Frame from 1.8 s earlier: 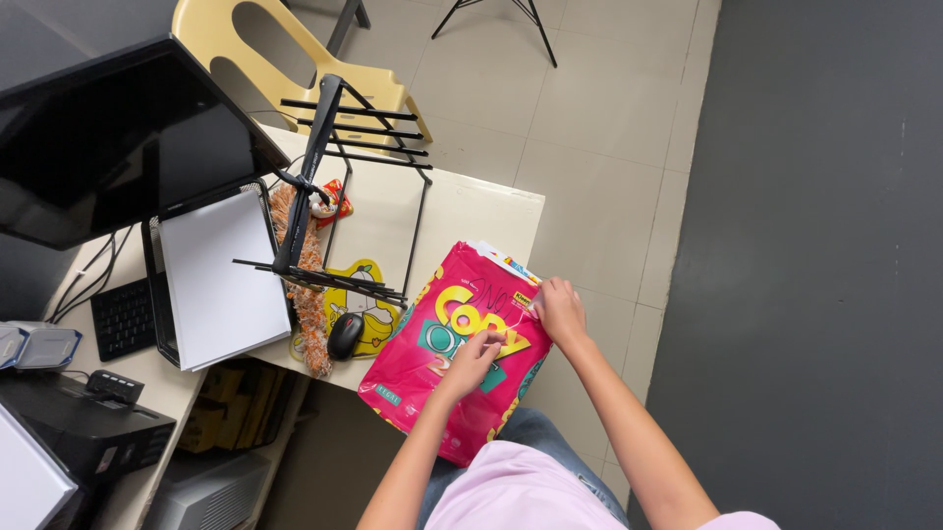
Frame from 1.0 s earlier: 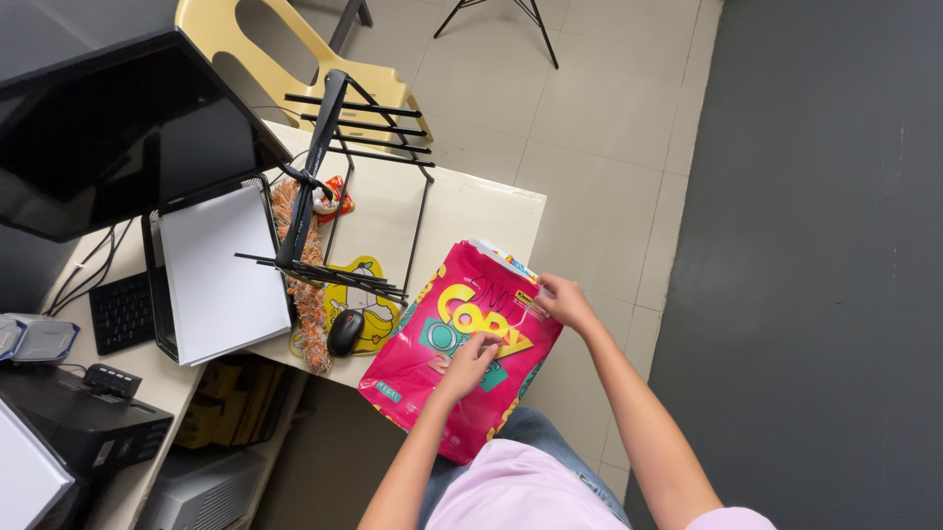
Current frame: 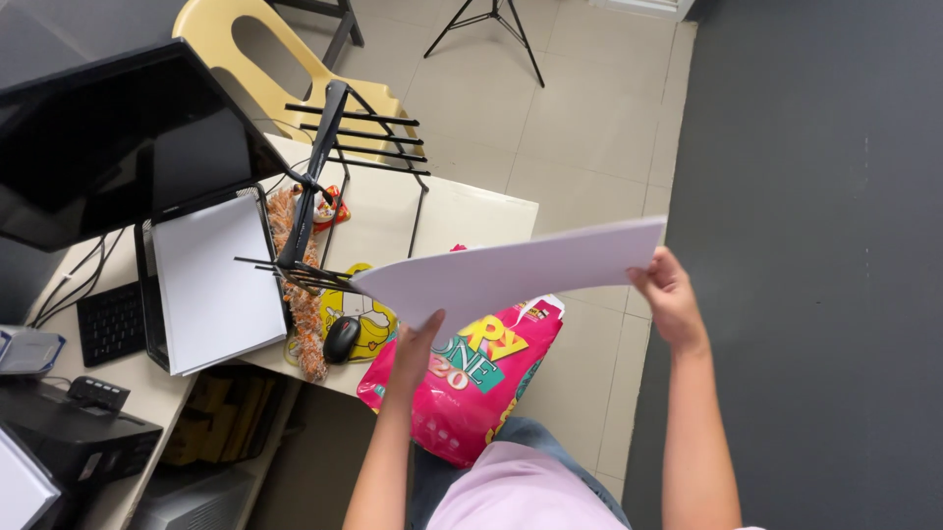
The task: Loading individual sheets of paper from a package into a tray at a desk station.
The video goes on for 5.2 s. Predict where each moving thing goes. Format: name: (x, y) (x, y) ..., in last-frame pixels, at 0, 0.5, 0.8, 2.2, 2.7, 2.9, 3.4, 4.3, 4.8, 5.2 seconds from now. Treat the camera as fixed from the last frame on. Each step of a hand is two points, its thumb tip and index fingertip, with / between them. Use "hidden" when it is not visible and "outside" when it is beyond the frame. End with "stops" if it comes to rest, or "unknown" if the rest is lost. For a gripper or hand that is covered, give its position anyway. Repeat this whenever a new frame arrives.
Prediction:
stack of white paper sheets: (508, 274) (447, 358) (363, 366) (212, 271) (238, 280) (236, 280) (238, 279) (237, 281) (235, 275) (241, 284)
left hand: (442, 316)/(436, 316) (390, 381)/(389, 374) (345, 425)/(340, 412) (206, 337)/(205, 328) (221, 330)/(197, 335) (207, 326)/(191, 335) (205, 325)/(190, 331) (208, 320)/(190, 330) (196, 317)/(187, 323) (209, 320)/(203, 328)
right hand: (632, 268)/(635, 266) (517, 333)/(517, 325) (461, 344)/(454, 325) (263, 310)/(265, 275) (278, 300)/(295, 274) (277, 293)/(298, 273) (282, 294)/(301, 276) (281, 298)/(295, 277) (275, 299)/(286, 276) (279, 307)/(286, 282)

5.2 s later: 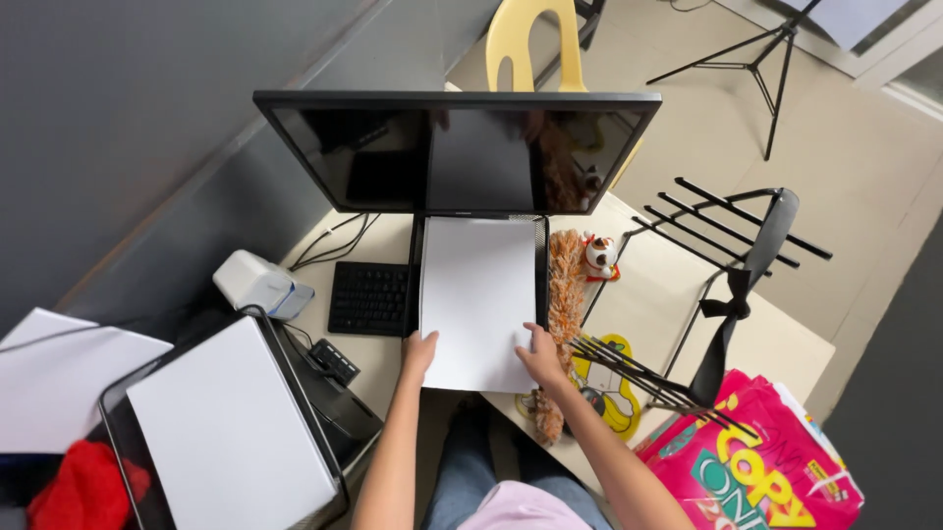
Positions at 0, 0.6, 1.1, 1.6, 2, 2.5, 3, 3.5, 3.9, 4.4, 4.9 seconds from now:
stack of white paper sheets: (477, 303) (475, 297) (473, 297) (469, 297) (468, 299) (462, 312) (462, 332) (468, 264) (477, 271) (480, 284) (478, 279)
left hand: (435, 326)/(418, 327) (440, 333)/(424, 327) (435, 336)/(428, 327) (431, 309)/(432, 307) (436, 309)/(437, 309) (413, 315)/(424, 315) (417, 346)/(418, 326) (427, 286)/(422, 275) (434, 276)/(421, 250) (440, 291)/(431, 245) (431, 279)/(413, 231)
right hand: (516, 346)/(526, 320) (503, 347)/(518, 319) (504, 345)/(518, 317) (506, 343)/(521, 319) (511, 339)/(522, 318) (512, 318)/(522, 320) (502, 328)/(510, 308) (519, 301)/(532, 284) (515, 292)/(542, 268) (511, 298)/(547, 265) (512, 292)/(552, 261)

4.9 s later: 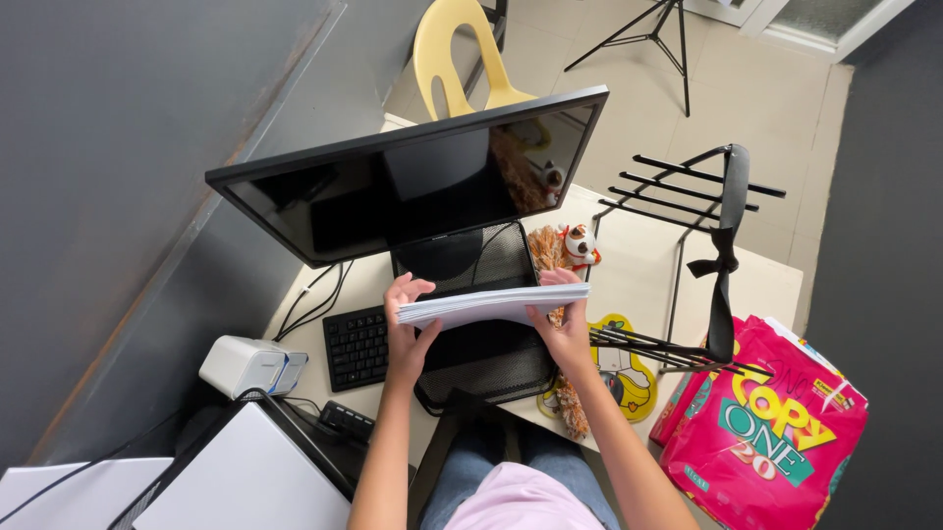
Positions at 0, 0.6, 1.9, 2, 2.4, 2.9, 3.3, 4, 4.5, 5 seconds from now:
left hand: (446, 317)/(415, 274) (438, 315)/(413, 277) (410, 291)/(421, 281) (411, 290)/(421, 281) (406, 289)/(417, 301) (391, 287)/(407, 305) (392, 282)/(408, 301) (430, 312)/(424, 299) (445, 317)/(430, 297) (446, 317)/(435, 305)
right hand: (526, 309)/(557, 270) (532, 307)/(550, 275) (583, 291)/(551, 295) (585, 291)/(559, 297) (583, 289)/(560, 287) (541, 335)/(536, 301) (531, 323)/(529, 312) (530, 315)/(527, 302) (579, 319)/(553, 290) (579, 306)/(555, 293)

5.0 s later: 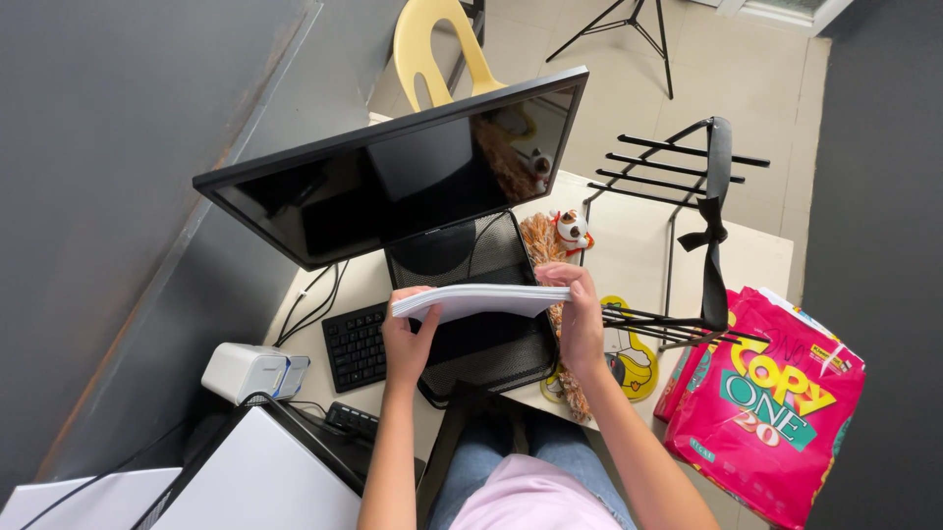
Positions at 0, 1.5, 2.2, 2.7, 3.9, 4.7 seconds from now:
stack of white paper sheets: (480, 302) (914, 462) outside (935, 477) (845, 424) (804, 394)
left hand: (442, 305)/(431, 294) (844, 427)/(823, 401) (851, 444)/(852, 422) (846, 435)/(838, 410) (799, 417)/(792, 373) (757, 403)/(753, 389)
right hand: (575, 285)/(551, 274) outside outside outside (912, 458)/(906, 433) (849, 442)/(856, 420)

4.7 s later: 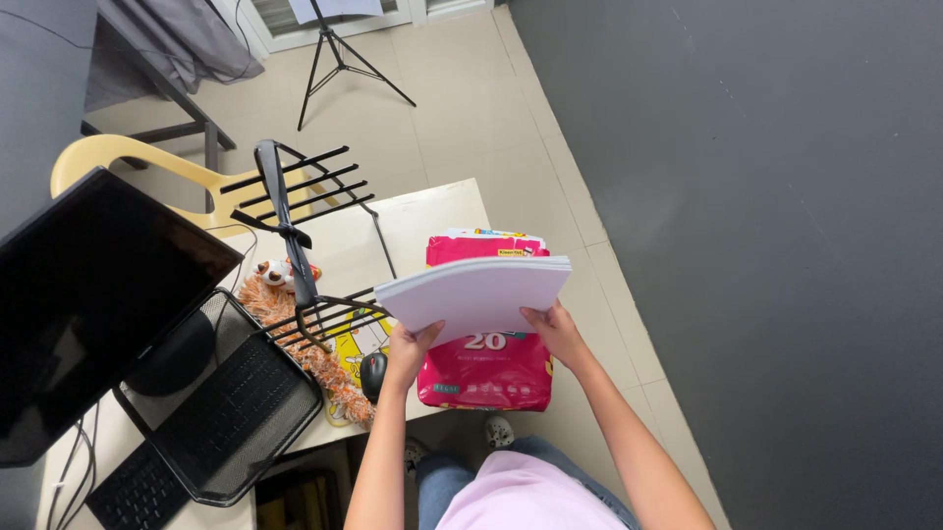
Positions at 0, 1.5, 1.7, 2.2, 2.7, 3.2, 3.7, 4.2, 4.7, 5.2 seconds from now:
stack of white paper sheets: (474, 296) (250, 411) (247, 395) (244, 389) (237, 383) (241, 385) (235, 386) (241, 387) (246, 385) (230, 384)
left hand: (442, 325)/(440, 316) (235, 451)/(231, 457) (225, 427)/(222, 429) (220, 417)/(220, 419) (215, 416)/(212, 417) (207, 419)/(208, 420) (201, 419)/(204, 418) (221, 420)/(202, 427) (228, 420)/(200, 426) (218, 427)/(184, 425)
right hand: (523, 310)/(525, 290) (283, 384)/(292, 365) (278, 371)/(287, 359) (274, 363)/(282, 350) (268, 359)/(271, 346) (280, 356)/(281, 337) (277, 357)/(275, 338) (278, 363)/(278, 336) (283, 362)/(285, 338) (273, 365)/(270, 336)

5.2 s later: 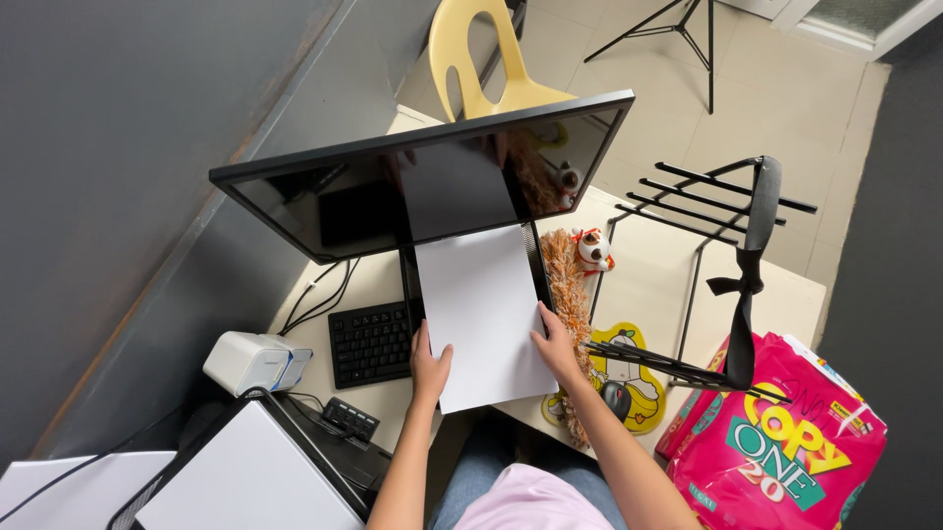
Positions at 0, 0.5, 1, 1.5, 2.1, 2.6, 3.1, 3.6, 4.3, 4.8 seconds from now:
stack of white paper sheets: (482, 317) (482, 317) (483, 322) (478, 339) (488, 402) outside outside outside outside outside
black mesh paper tray: (477, 312) (478, 313) (481, 316) (477, 330) (482, 383) (458, 502) outside outside outside outside
left hand: (449, 345)/(423, 319) (438, 345)/(411, 325) (416, 354)/(408, 345) (408, 355)/(402, 355) (403, 422)/(394, 422) outside outside outside outside outside
right hand: (530, 332)/(540, 300) (546, 331)/(557, 304) (545, 321)/(561, 311) (541, 332)/(559, 325) (561, 372)/(574, 369) (546, 480)/(552, 469) outside outside outside outside

